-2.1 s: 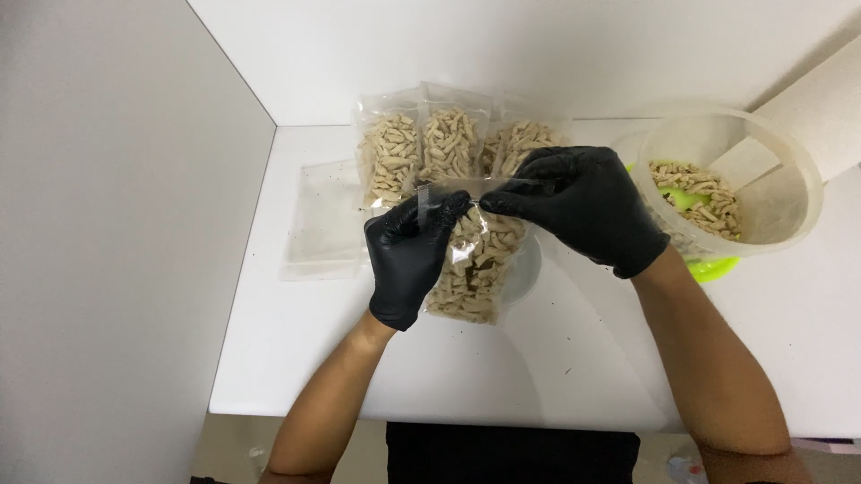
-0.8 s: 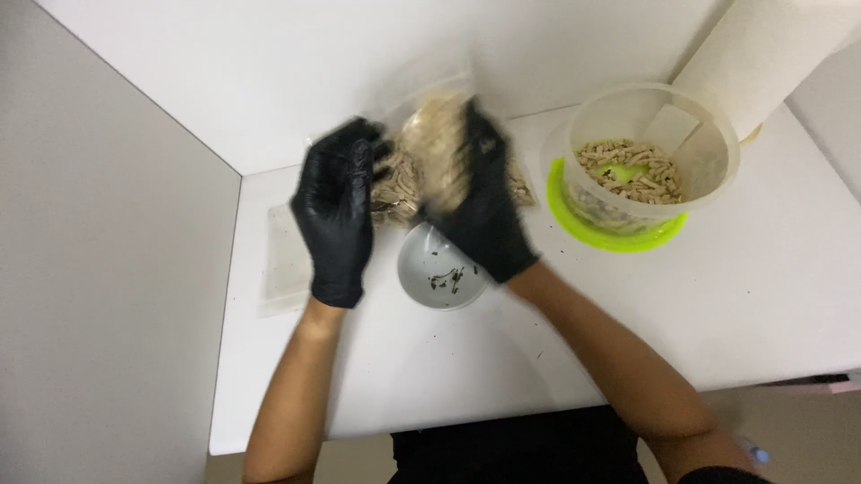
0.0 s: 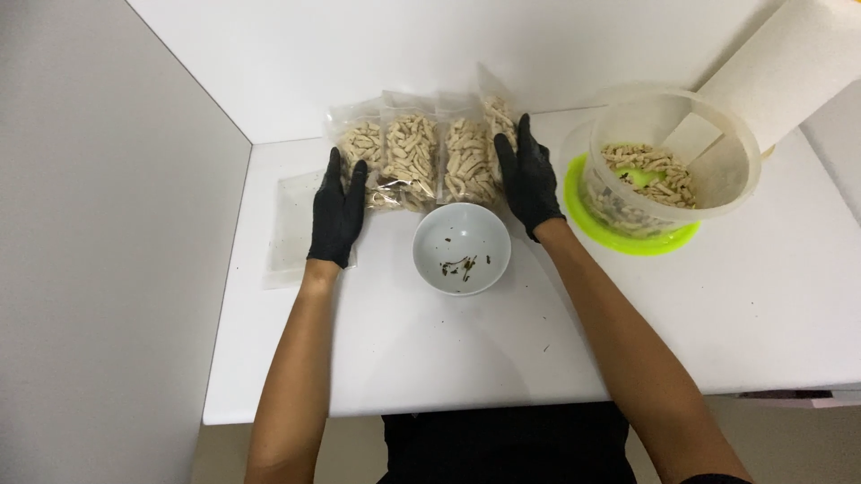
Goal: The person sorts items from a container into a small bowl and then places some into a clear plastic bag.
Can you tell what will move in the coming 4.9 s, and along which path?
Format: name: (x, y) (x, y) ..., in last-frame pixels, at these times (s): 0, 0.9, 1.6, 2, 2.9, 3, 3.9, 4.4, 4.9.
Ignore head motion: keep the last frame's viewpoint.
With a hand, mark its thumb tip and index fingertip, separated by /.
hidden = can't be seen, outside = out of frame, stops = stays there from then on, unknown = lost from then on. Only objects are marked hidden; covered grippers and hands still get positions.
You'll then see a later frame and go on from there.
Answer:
small pale blue bowl: (461, 249) (461, 249) (461, 249) (482, 248) (574, 243) stops
left hand: (361, 164)/(338, 151) (401, 169)/(367, 128) (474, 247)/(477, 234) (465, 231)/(477, 212) (545, 231)/(558, 199) (562, 217)/(576, 183) (604, 185)/(608, 183) (609, 181)/(607, 172) (611, 187)/(605, 180)
right hand: (497, 141)/(525, 118) (517, 133)/(520, 117) (475, 237)/(471, 224) (485, 235)/(475, 221) (606, 293)/(598, 279) (653, 262)/(648, 238) (630, 198)/(651, 174) (622, 223)/(601, 174) (613, 224)/(602, 188)

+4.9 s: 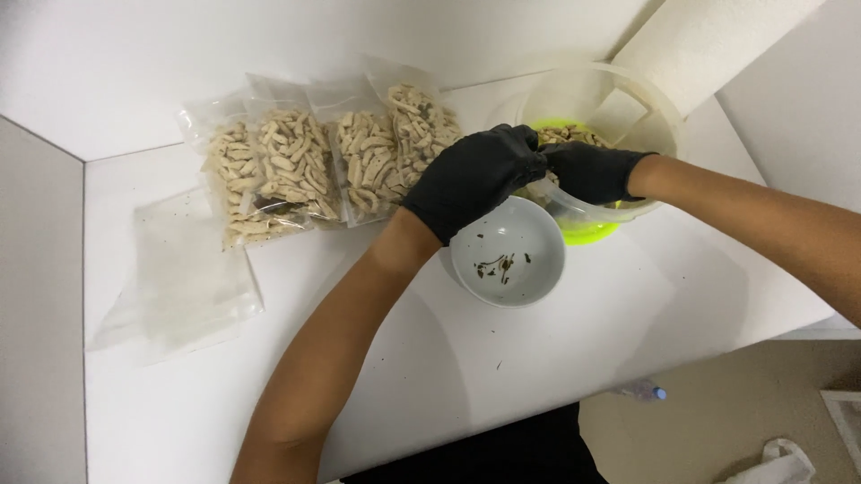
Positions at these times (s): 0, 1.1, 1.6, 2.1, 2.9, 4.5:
handful of beige snack sticks: hidden (594, 142) (589, 148) (608, 102) (503, 259) (503, 259)
left hand: (544, 182)/(536, 171) (494, 130)/(484, 170) (481, 267)/(448, 257) (445, 224)/(436, 214) (453, 230)/(444, 209) (674, 361)/(583, 334)
right hand: (553, 209)/(538, 168) (591, 169)/(571, 141) (583, 175)/(559, 146) (609, 164)/(579, 123) (518, 251)/(501, 218) (546, 186)/(532, 171)

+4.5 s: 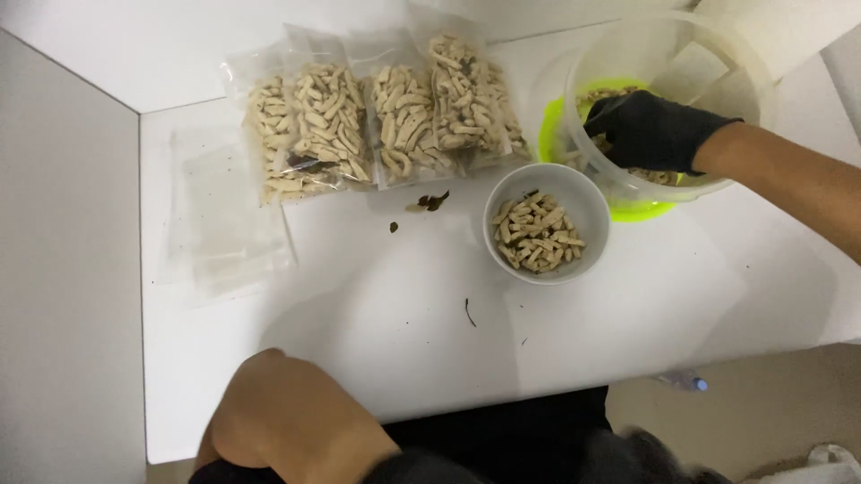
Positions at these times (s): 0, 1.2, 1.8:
small pale blue bowl: (546, 223) (548, 229) (524, 240)
handful of beige snack sticks: (537, 233) (541, 238) (518, 247)
left hand: (732, 390)/(618, 344) (459, 240)/(463, 220) (444, 267)/(479, 264)
right hand: (598, 157)/(584, 140) (550, 228)/(532, 200) (531, 253)/(512, 232)

